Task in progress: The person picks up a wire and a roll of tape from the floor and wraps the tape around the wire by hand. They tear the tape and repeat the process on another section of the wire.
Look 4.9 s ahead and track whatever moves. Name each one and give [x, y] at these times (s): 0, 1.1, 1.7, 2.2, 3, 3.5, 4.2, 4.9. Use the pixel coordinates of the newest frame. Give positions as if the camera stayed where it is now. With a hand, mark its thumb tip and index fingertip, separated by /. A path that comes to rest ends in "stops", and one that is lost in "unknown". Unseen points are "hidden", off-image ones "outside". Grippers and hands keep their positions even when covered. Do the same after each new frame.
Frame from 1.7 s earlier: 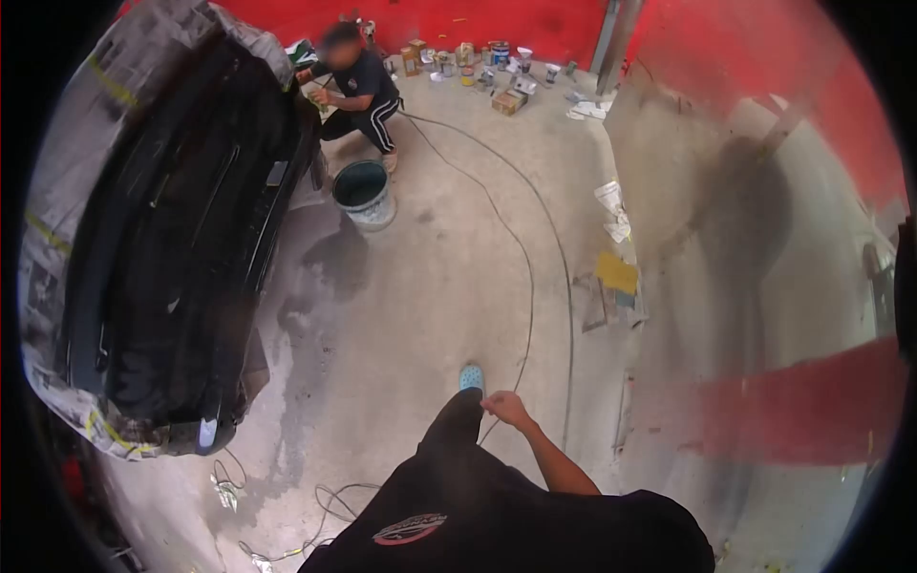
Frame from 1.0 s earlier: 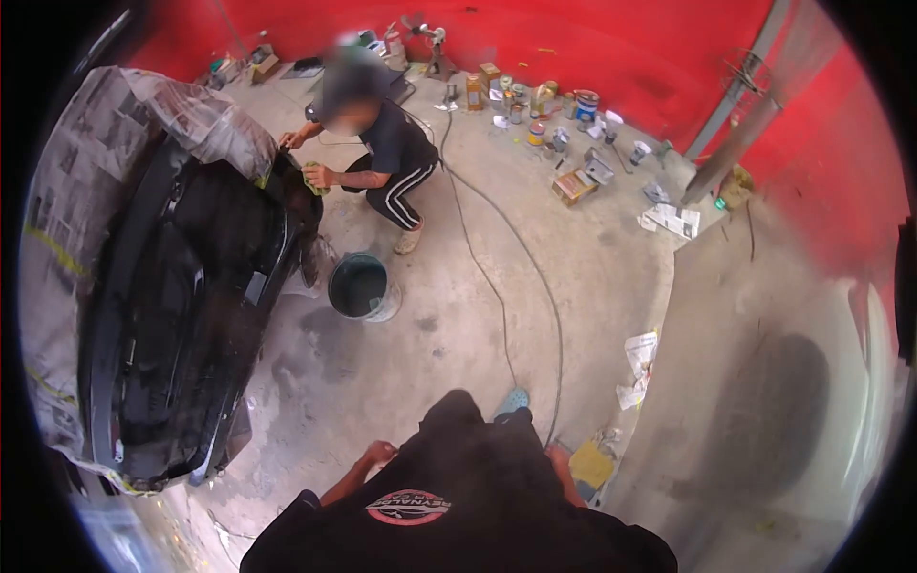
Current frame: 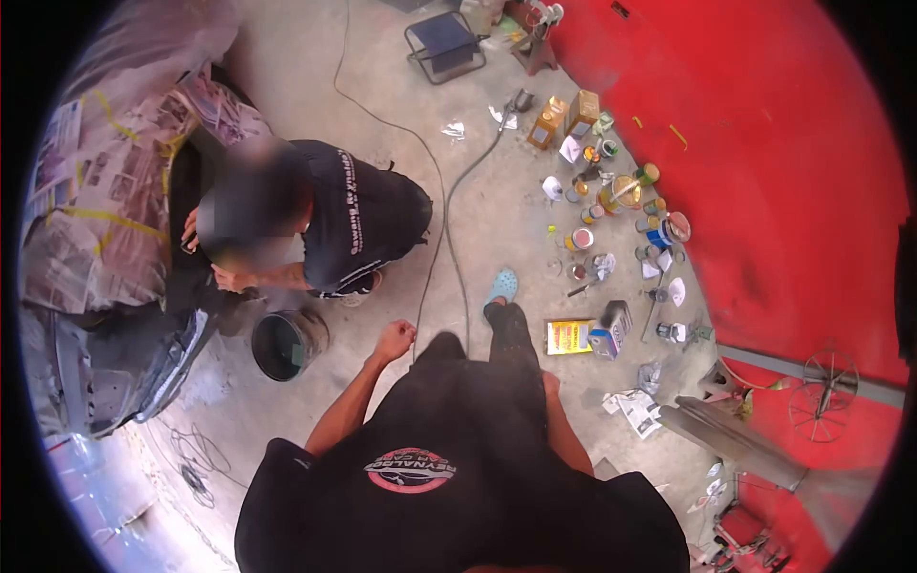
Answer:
black power cord with yellow plug: [443, 215] [450, 174] [491, 164] [486, 163] [479, 207] [489, 261] [490, 296] [487, 265]
left hand: [413, 329]/[414, 334] [451, 171]/[448, 175] [495, 174]/[492, 168] [515, 223]/[509, 212] [478, 268]/[485, 267] [468, 239]/[476, 240] [505, 433]/[515, 437] [480, 267]/[492, 272]
right hand: [536, 370]/[537, 370] [539, 196]/[538, 200] [468, 119]/[463, 128] [463, 112]/[459, 121] [475, 157]/[474, 164] [535, 296]/[534, 299] [473, 130]/[467, 136] [528, 294]/[526, 298]

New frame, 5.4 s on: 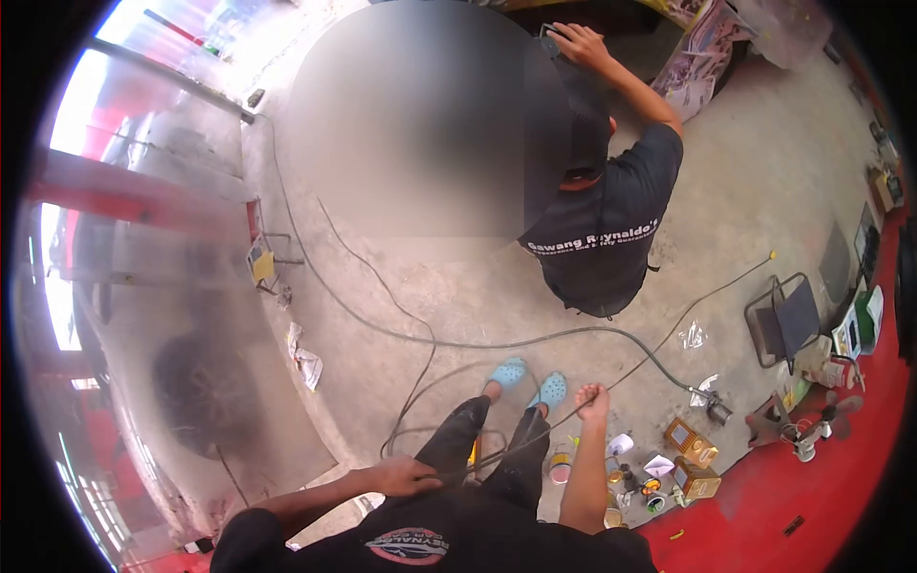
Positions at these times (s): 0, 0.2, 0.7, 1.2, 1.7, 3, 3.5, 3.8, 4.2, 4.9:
black power cord with yellow plug: [437, 423] [393, 434] [281, 417] [244, 348] [249, 291] [236, 154] [249, 115] [269, 101] [293, 89] [293, 89]
left hand: [437, 487]/[430, 481] [341, 439]/[335, 457] [221, 413]/[228, 422] [147, 347]/[152, 356] [163, 245]/[170, 244] [193, 115]/[194, 116] [212, 75]/[213, 78] [235, 65]/[236, 68] [252, 81]/[253, 83] [291, 62]/[292, 64]
right hand: [598, 382]/[594, 386] [650, 403]/[646, 408] [648, 433]/[642, 432] [269, 289]/[266, 293] [163, 236]/[166, 241] [240, 119]/[249, 124] [254, 99]/[258, 109] [262, 80]/[265, 91] [261, 62]/[266, 70] [269, 46]/[267, 46]

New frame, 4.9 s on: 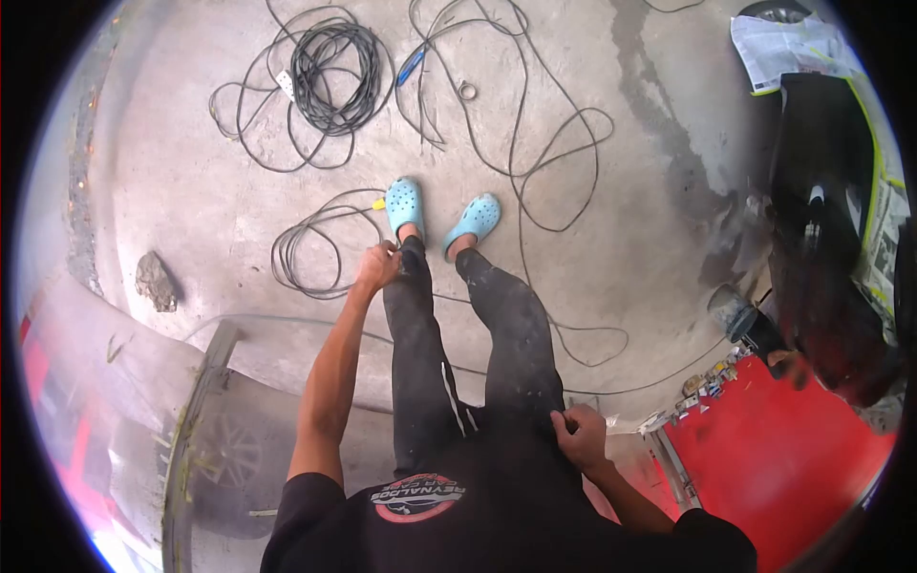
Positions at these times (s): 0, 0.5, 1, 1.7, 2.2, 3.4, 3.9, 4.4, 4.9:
black wire with stripped end: [421, 107] [421, 107] [432, 118] [475, 126] [459, 129] [490, 138] [490, 135] [488, 139] [480, 138]
roll of black electrical tape: [467, 92] [467, 92] [468, 92] [515, 109] [492, 116] [505, 136] [501, 131] [500, 130] [493, 134]
left hand: [399, 253]/[394, 251] [440, 143]/[441, 136] [450, 126]/[453, 121] [490, 136]/[491, 134] [474, 139]/[478, 135] [492, 140]/[494, 136] [494, 138]/[495, 134] [493, 136]/[490, 135] [490, 141]/[486, 143]
right hand: [558, 412]/[567, 425] [543, 205]/[549, 219] [462, 95]/[471, 91] [518, 121]/[516, 117] [498, 129]/[495, 126] [506, 149]/[508, 146] [501, 144]/[505, 143] stops

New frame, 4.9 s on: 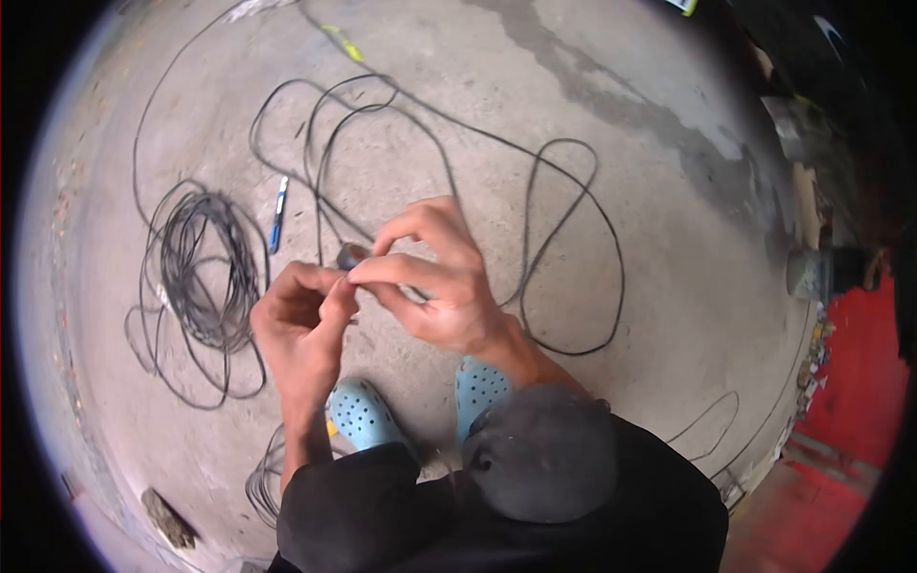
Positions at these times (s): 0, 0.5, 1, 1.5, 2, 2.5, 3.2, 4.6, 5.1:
black wire with stripped end: [350, 281] [362, 283] [340, 296] [345, 302] [349, 308] [360, 317] [353, 321] [357, 284] [355, 269]
roll of black electrical tape: [354, 259] hidden hidden hidden hidden [360, 285] [356, 287] [357, 281] [378, 305]
left hand: [346, 280]/[344, 289] [363, 278]/[356, 275] [333, 281]/[334, 278] [352, 293]/[349, 286] [348, 294]/[338, 303] [353, 304]/[343, 313] [351, 313]/[344, 321] [344, 282]/[343, 270] [340, 285]/[339, 273]
right hand: [378, 276]/[365, 271] [386, 297]/[396, 269] [376, 305]/[384, 284] [379, 313]/[391, 291] [393, 313]/[407, 302] [393, 305]/[393, 299] [372, 311]/[373, 289] [348, 328]/[383, 308] [372, 262]/[390, 294]

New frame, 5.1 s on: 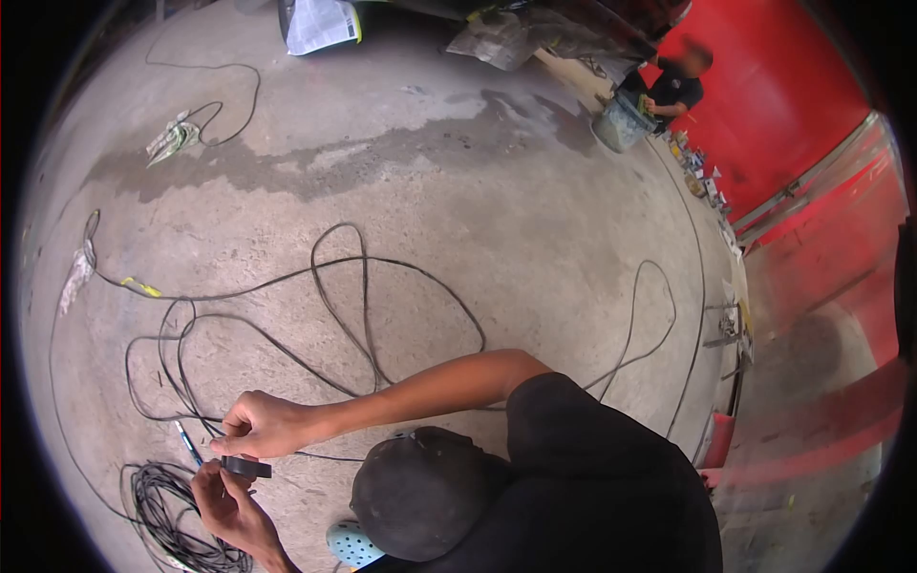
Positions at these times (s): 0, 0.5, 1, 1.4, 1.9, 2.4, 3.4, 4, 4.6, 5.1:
black wire with stripped end: [218, 456] [236, 456] [248, 460] [247, 463] [245, 483] [248, 487] [250, 480] [251, 481] [237, 472] [236, 470]
roll of black electrical tape: [246, 467] [265, 463] [275, 466] [263, 450] [223, 466] [226, 464] [229, 471] [226, 467] [206, 466] [206, 463]
left hand: [221, 470]/[217, 463] [236, 465]/[230, 458] [244, 470]/[243, 463] [247, 471]/[244, 467] [239, 479]/[240, 479] [237, 482]/[234, 477] [250, 485]/[246, 485] [232, 475]/[237, 473] [222, 479]/[214, 471] [223, 478]/[213, 469]
right hand: [214, 445]/[247, 456] [246, 451]/[247, 448] [256, 456]/[255, 450] [254, 460]/[250, 453] [249, 461]/[231, 464] [248, 466]/[240, 467] [254, 475]/[249, 465] [253, 471]/[250, 468] [238, 462]/[234, 457] [237, 459]/[231, 454]

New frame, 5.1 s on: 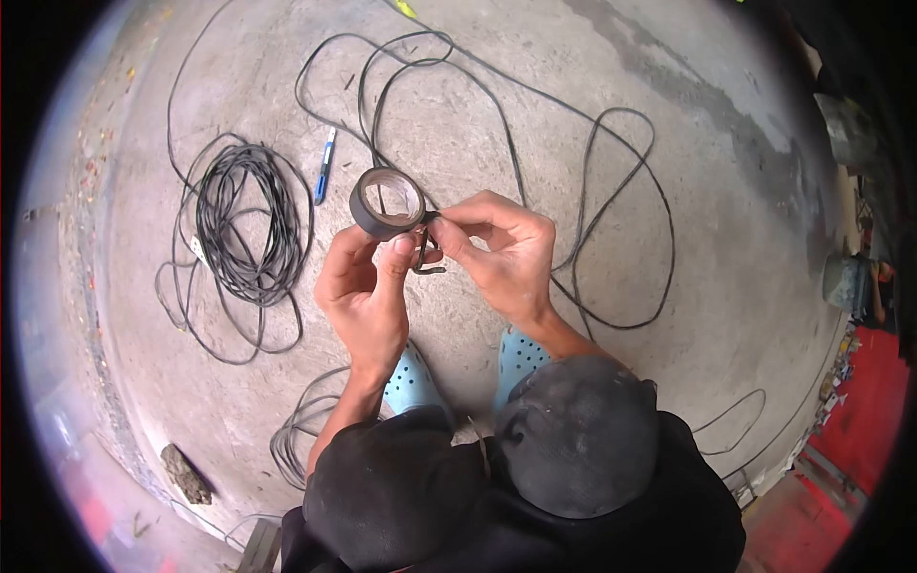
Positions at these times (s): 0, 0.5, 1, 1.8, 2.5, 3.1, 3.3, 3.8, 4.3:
black wire with stripped end: [424, 241] [426, 235] [421, 247] [445, 248] [438, 235] [433, 228] [430, 225] [424, 234] [412, 258]
roll of black electrical tape: [387, 202] [409, 181] [421, 186] [442, 195] [430, 198] [419, 194] [416, 196] [401, 205] [395, 215]
left hand: [401, 238]/[393, 216] [409, 231]/[385, 198] [404, 225]/[391, 196] [438, 223]/[441, 210] [434, 222]/[436, 228] [423, 217]/[425, 221] [419, 220]/[422, 224] [419, 231]/[420, 233] [424, 239]/[423, 233]
right hand: [436, 229]/[435, 218] [449, 228]/[446, 224] [453, 247]/[449, 227] [476, 236]/[482, 229] [451, 214]/[450, 210] [438, 213]/[435, 209] [435, 216]/[434, 208] [427, 197]/[422, 191] [401, 248]/[410, 225]

